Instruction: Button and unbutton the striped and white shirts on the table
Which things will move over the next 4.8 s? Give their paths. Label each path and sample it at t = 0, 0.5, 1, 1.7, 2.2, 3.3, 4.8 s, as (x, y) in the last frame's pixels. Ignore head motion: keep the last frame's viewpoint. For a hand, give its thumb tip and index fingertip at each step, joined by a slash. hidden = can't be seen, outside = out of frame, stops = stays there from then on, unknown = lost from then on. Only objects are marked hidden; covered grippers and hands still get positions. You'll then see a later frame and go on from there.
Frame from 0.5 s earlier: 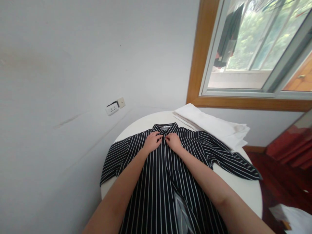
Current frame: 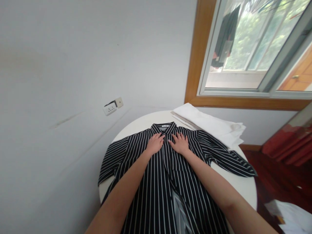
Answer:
right hand: (169, 141)/(173, 135) (180, 140)/(185, 135) (178, 145)/(178, 139) unknown

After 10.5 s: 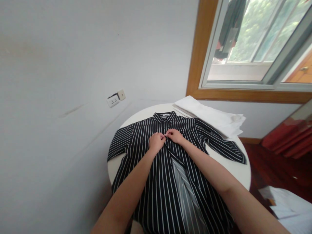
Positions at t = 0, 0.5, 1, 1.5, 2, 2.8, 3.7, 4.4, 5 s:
black and white striped shirt: (168, 157) (168, 158) (168, 158) (168, 157) (169, 158) (169, 155) (169, 152) stops
right hand: (165, 135)/(166, 137) (166, 135)/(166, 137) (169, 137)/(167, 138) (167, 139)/(166, 138) (172, 139)/(169, 139) (173, 145)/(171, 137) (167, 140)/(169, 139) (172, 138)/(170, 138) (174, 138)/(171, 137)

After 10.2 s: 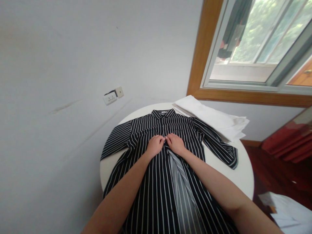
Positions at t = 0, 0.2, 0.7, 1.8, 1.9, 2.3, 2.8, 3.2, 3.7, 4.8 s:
left hand: (164, 138)/(164, 143) (164, 139)/(163, 143) (157, 134)/(157, 133) (161, 133)/(155, 126) (163, 134)/(155, 126) (163, 137)/(164, 132) (164, 146)/(165, 147) (169, 149)/(167, 149) (168, 149)/(166, 150) (166, 147)/(166, 150)
right hand: (167, 138)/(167, 141) (167, 137)/(167, 141) (172, 133)/(171, 136) (173, 134)/(176, 127) (173, 135)/(175, 127) (175, 140)/(171, 139) (176, 146)/(176, 146) (173, 148)/(171, 147) (172, 149)/(169, 146) (171, 150)/(168, 147)

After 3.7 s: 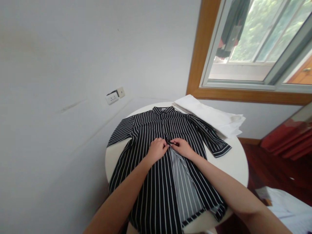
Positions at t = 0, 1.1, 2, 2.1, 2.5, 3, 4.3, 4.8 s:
left hand: (168, 146)/(166, 147) (166, 144)/(166, 146) (166, 144)/(167, 146) (166, 144)/(167, 146) (165, 144)/(166, 147) (167, 139)/(166, 145) (165, 142)/(165, 145) (165, 143)/(165, 147)
right hand: (172, 145)/(169, 143) (171, 146)/(168, 143) (170, 148)/(168, 144) (169, 148)/(167, 144) (169, 144)/(167, 143) (170, 144)/(167, 142) (168, 141)/(169, 145) (167, 140)/(170, 146)

